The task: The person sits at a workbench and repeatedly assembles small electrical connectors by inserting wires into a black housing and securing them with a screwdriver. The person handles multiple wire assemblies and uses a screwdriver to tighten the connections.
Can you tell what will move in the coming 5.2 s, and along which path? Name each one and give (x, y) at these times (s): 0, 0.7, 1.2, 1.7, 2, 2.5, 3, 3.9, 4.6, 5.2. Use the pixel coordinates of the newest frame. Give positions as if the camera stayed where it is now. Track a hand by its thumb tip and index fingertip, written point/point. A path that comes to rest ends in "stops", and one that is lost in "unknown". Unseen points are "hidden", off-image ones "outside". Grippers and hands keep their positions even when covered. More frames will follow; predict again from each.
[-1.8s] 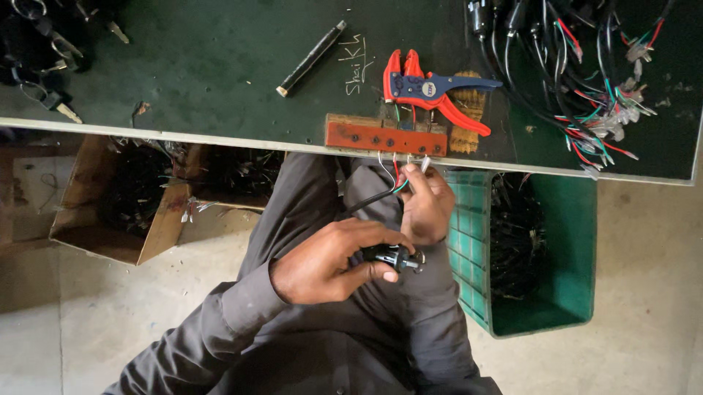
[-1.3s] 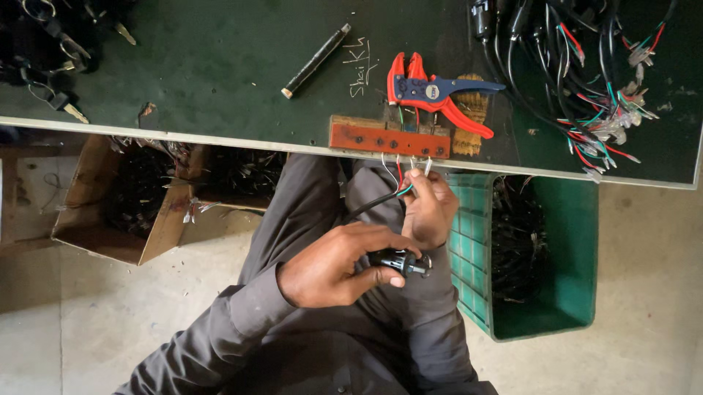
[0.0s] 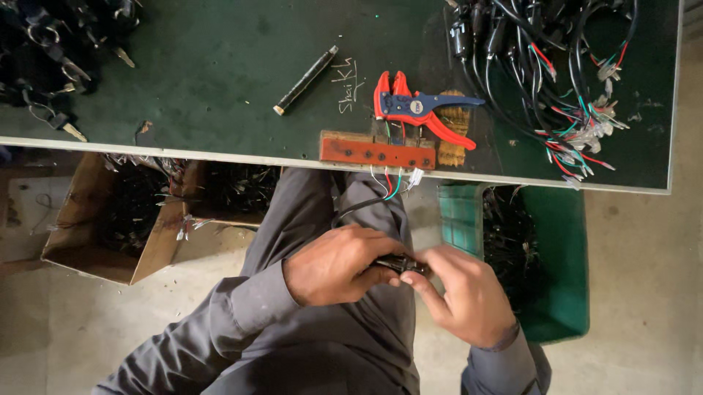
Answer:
black ignition switch with cable: (387, 263) (481, 204) hidden hidden hidden hidden hidden hidden hidden hidden
black ignition switch with cable: hidden hidden hidden hidden (364, 286) (360, 227) (336, 230) (349, 232) (345, 237) (338, 223)
black-headed key with ring: hidden hidden hidden hidden hidden (364, 207) (338, 217) (346, 218) (341, 225) (334, 213)
left hand: (394, 283)/(406, 253) (368, 222)/(372, 190) unknown
right hand: (409, 276)/(419, 264) (558, 274)/(538, 291) (525, 170)/(518, 168) (379, 254)/(371, 248) (503, 235)/(473, 223) (391, 262)/(376, 260) (412, 236)/(417, 228) (404, 245)/(401, 238) (390, 264)/(390, 247) (378, 236)/(379, 231)

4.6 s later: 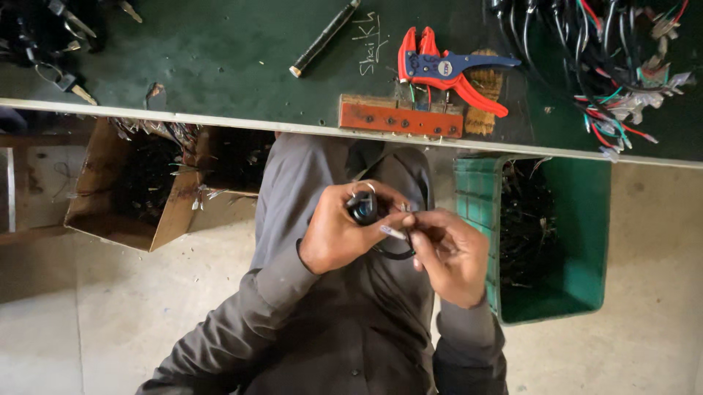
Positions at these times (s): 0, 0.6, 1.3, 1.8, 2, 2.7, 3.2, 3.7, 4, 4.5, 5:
black ignition switch with cable: (366, 208) (357, 194) (348, 162) (353, 158) (364, 165) (361, 159) (359, 153) (356, 155) (362, 157) stops
black-headed key with ring: (361, 195) (354, 183) (342, 153) (347, 150) hidden hidden hidden hidden hidden hidden hidden
left hand: (407, 217)/(403, 204) (395, 197)/(393, 194) (384, 159)/(384, 155) (384, 151)/(386, 151) (394, 153)/(396, 161) (394, 153)/(397, 158) (392, 151)/(395, 154) (392, 149)/(395, 157) stops
right hand: (412, 237)/(412, 220) (398, 208)/(399, 203) (404, 159)/(413, 160) (409, 153)/(411, 149) (410, 151)/(415, 148) (414, 154)/(417, 155) (405, 131)/(412, 125) (417, 142)/(421, 142) (427, 151)/(429, 154) (421, 158)/(420, 155) (421, 159)/(422, 155)

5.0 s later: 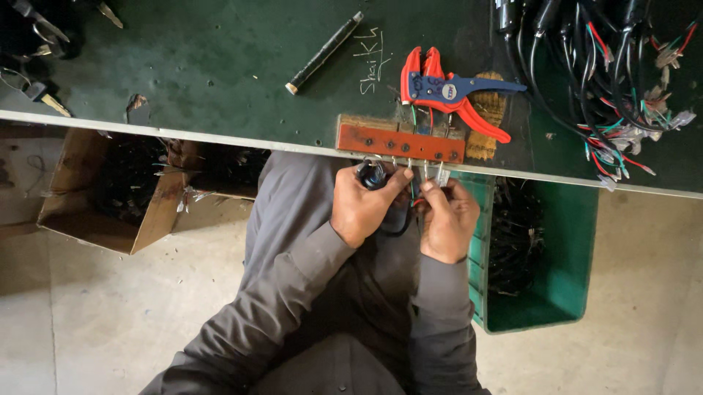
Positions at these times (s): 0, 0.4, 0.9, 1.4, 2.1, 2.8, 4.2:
black ignition switch with cable: (372, 177) (374, 175) (395, 253) (414, 260) (423, 254) (403, 243) (451, 323)
black-headed key with ring: hidden hidden hidden (437, 267) (443, 254) (473, 277) (507, 335)
left hand: (407, 172)/(405, 179) (406, 169)/(402, 171) (434, 289)/(451, 252) (410, 280)/(416, 259) (417, 275)/(424, 255) (401, 269)/(410, 245) (460, 351)/(482, 310)
right hand: (429, 182)/(431, 178) (425, 179)/(421, 176) (418, 178)/(413, 177) (436, 263)/(434, 251) (439, 270)/(444, 248) (467, 283)/(463, 271) (437, 279)/(414, 261)

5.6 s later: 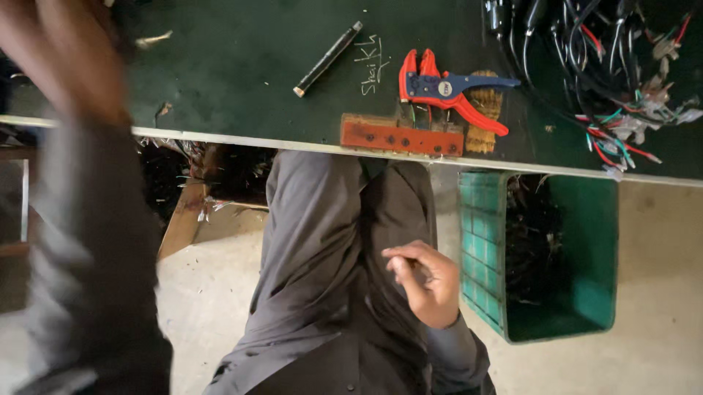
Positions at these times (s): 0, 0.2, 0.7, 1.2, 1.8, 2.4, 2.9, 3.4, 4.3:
black ignition switch with cable: hidden (380, 252) (372, 218) (364, 221) (368, 221) (366, 214) (356, 180) (361, 181) (378, 168)
left hand: (253, 91)/(241, 35) (360, 262)/(376, 225) (398, 225)/(395, 196) (402, 219)/(406, 212) (407, 224)/(416, 209) (401, 211)/(403, 208) (386, 170)/(387, 172) (392, 170)/(392, 172) (408, 156)/(403, 147)
right hand: (396, 252)/(388, 246) (475, 236)/(452, 209) (418, 235)/(403, 229) (423, 235)/(424, 231) (421, 238)/(421, 230) (410, 221)/(409, 213) (407, 172)/(416, 179) (408, 172)/(416, 178) (414, 175)/(421, 165)

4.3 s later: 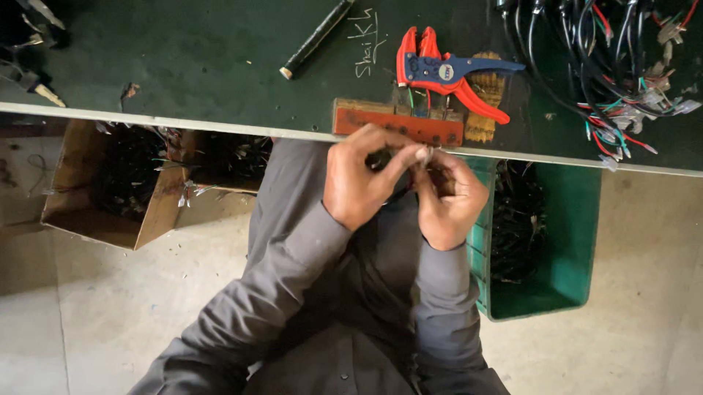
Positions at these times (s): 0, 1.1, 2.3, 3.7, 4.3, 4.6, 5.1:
black ignition switch with cable: (379, 161) (370, 175) (370, 170) (400, 233) (408, 235) (406, 233) (395, 222)
black-headed key with ring: hidden hidden hidden (431, 234) (431, 253) (440, 243) (560, 249)
left hand: (413, 150)/(408, 140) (400, 157)/(393, 163) (403, 159)/(401, 173) (406, 257)/(420, 225) (405, 254)/(419, 233) (410, 262)/(426, 229) (410, 240)/(423, 215)
right hand: (418, 167)/(425, 156) (427, 159)/(456, 146) (433, 159)/(423, 169) (432, 245)/(426, 231) (437, 256)/(435, 244) (423, 255)/(443, 238) (559, 253)/(539, 246)

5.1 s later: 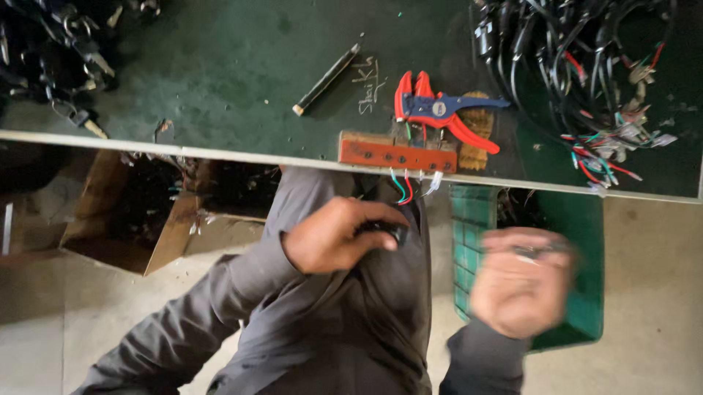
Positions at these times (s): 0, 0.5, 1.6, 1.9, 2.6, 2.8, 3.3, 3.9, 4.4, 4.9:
black ignition switch with cable: (382, 232) (385, 238) (636, 282) hidden hidden hidden hidden hidden hidden hidden
black ignition switch with cable: hidden hidden hidden hidden (141, 65) (357, 228) (349, 218) (345, 226) (351, 219) (348, 196)
black-headed key with ring: (529, 253) (431, 244) hidden hidden hidden hidden hidden hidden hidden hidden
left hand: (395, 247)/(407, 226) (390, 246)/(408, 230) (328, 200)/(357, 191) unknown
right hand: (529, 257)/(511, 252) (436, 242)/(435, 234) (557, 219)/(558, 219) (579, 148)/(571, 152) (401, 235)/(395, 225) (493, 222)/(459, 193) (396, 239)/(380, 242) (395, 244)/(395, 237) (395, 227)/(393, 221) (399, 194)/(404, 196)

